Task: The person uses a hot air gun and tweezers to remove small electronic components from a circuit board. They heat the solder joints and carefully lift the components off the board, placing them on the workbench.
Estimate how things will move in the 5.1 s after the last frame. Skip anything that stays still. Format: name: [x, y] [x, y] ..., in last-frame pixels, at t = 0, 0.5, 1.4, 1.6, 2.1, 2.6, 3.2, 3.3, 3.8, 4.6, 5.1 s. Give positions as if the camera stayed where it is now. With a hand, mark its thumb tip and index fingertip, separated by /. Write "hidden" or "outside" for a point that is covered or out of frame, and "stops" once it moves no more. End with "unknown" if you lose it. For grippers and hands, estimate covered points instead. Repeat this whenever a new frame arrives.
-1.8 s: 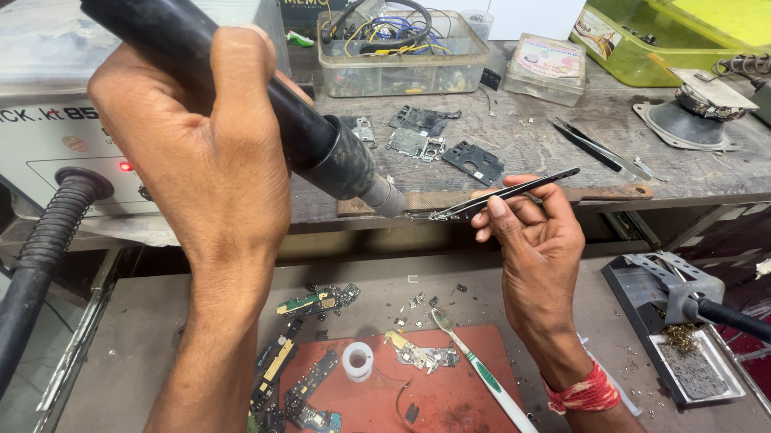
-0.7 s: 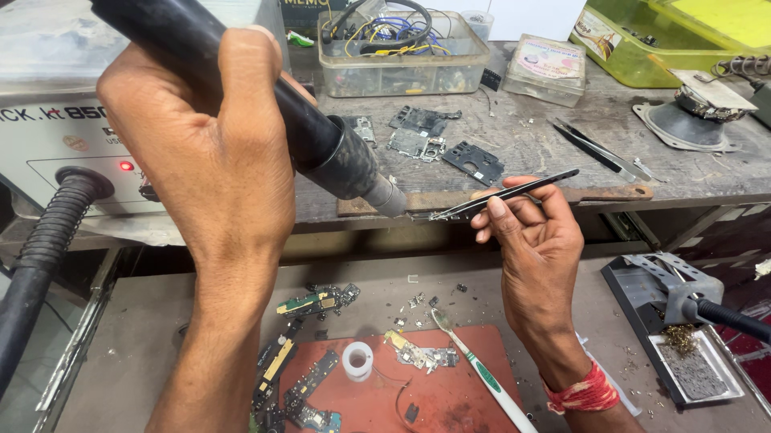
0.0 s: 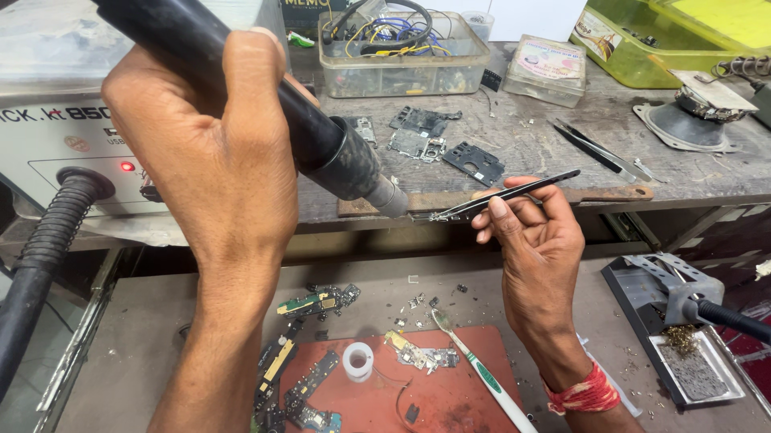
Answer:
black hot air gun: [287, 114] [297, 120] [305, 128] [305, 127] [304, 126] [303, 125] [309, 128] [310, 129] [314, 128] [342, 140] [349, 138]
black tweezers with perforated handle: [508, 194] [508, 193] [508, 194] [507, 194] [506, 193] [508, 193] [511, 193] [515, 192] [562, 185] [563, 188] [566, 191]
left hand: [253, 53]/[272, 98] [267, 44]/[281, 97] [277, 47]/[300, 102] [275, 48]/[295, 101] [273, 51]/[296, 106] [274, 47]/[291, 102] [279, 54]/[302, 101] [283, 52]/[303, 101] [287, 53]/[305, 98] [326, 70]/[337, 113] [333, 70]/[345, 112]
right hand: [496, 204]/[505, 184] [496, 203]/[505, 184] [496, 204]/[505, 186] [496, 204]/[505, 186] [495, 204]/[502, 186] [495, 202]/[503, 184] [500, 202]/[511, 184] [504, 201]/[518, 182] [545, 193]/[559, 174] [547, 193]/[567, 178] [540, 196]/[568, 179]

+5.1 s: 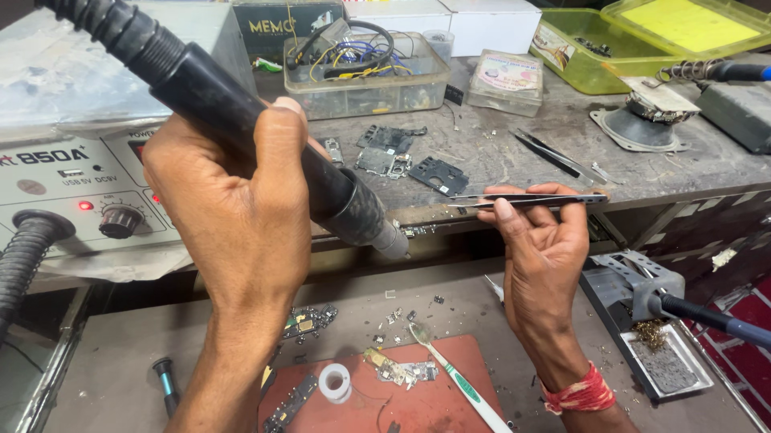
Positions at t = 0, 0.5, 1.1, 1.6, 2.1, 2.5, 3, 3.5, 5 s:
black hot air gun: [305, 167] [311, 168] [311, 170] [304, 170] [298, 164] [292, 167] stops
left hand: [284, 105]/[300, 142] [287, 105]/[300, 151] [287, 107]/[298, 149] [278, 102]/[296, 132] [274, 102]/[299, 136] [270, 99]/[294, 135] [267, 101]/[289, 144] [260, 99]/[280, 139] [256, 102]/[286, 139]
right hand: [504, 206]/[529, 188] [496, 208]/[525, 192] [493, 212]/[517, 197] [493, 210]/[517, 195] [491, 210]/[512, 198] [495, 209]/[517, 199] [494, 210]/[516, 199] [495, 210]/[511, 198] [501, 209]/[524, 194]

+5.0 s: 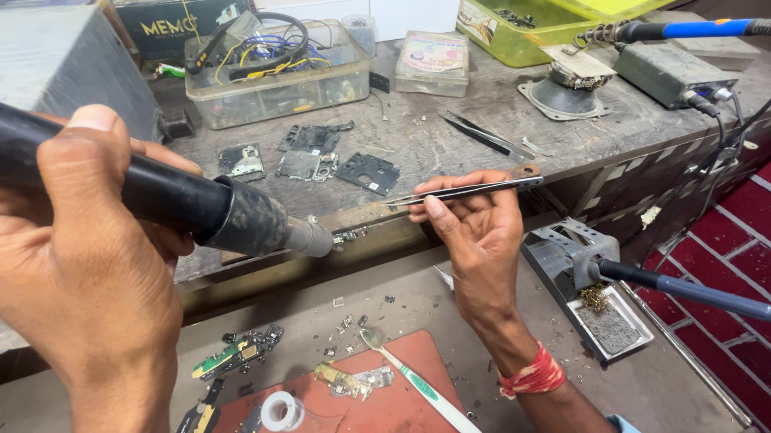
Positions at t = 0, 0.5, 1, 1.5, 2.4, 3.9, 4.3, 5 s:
black hot air gun: [151, 190] [155, 183] [155, 184] [154, 184] [152, 184] [155, 183] [165, 182] [173, 176]
black tweezers with perforated handle: [465, 191] [456, 199] [443, 200] [441, 199] [443, 202] [445, 201] [447, 204] [452, 236]
left hand: [87, 118]/[144, 159] [98, 109]/[137, 166] [97, 112]/[134, 159] [96, 110]/[136, 165] [96, 114]/[139, 166] [105, 106]/[166, 174] [115, 108]/[163, 164] [127, 105]/[175, 158]
right hand: [433, 201]/[455, 183] [423, 210]/[448, 189] [416, 212]/[433, 194] [414, 212]/[432, 194] [413, 213]/[431, 194] [416, 213]/[433, 196] [414, 216]/[436, 197] [408, 239]/[442, 223]

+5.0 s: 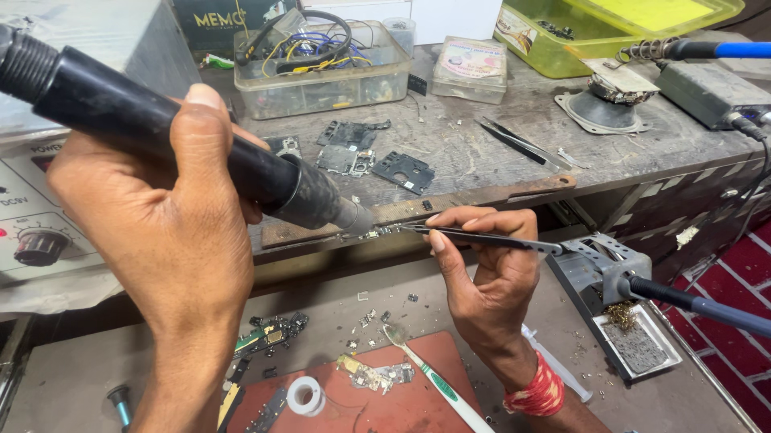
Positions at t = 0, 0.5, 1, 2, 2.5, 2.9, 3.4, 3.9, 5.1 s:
black hot air gun: [236, 160] [239, 159] [258, 162] [268, 162] [273, 162] [270, 164] [271, 164] [272, 163] [279, 164]
black tweezers with perforated handle: [483, 238] [474, 254] [467, 256] [457, 267] [455, 268] [458, 269] [457, 269] [455, 270] [451, 268]
left hand: [203, 90]/[239, 143] [208, 94]/[219, 140] [229, 96]/[236, 130] [242, 97]/[243, 129] [247, 100]/[248, 131] [246, 101]/[246, 130] [247, 101]/[248, 130] [247, 100]/[248, 131] [252, 101]/[250, 125]
right hand: [437, 239]/[474, 224] [431, 250]/[468, 239] [426, 251]/[462, 241] [415, 256]/[451, 252] [414, 256]/[450, 252] [416, 258]/[453, 252] [415, 258]/[452, 253] [415, 257]/[449, 253] [413, 255]/[446, 252]

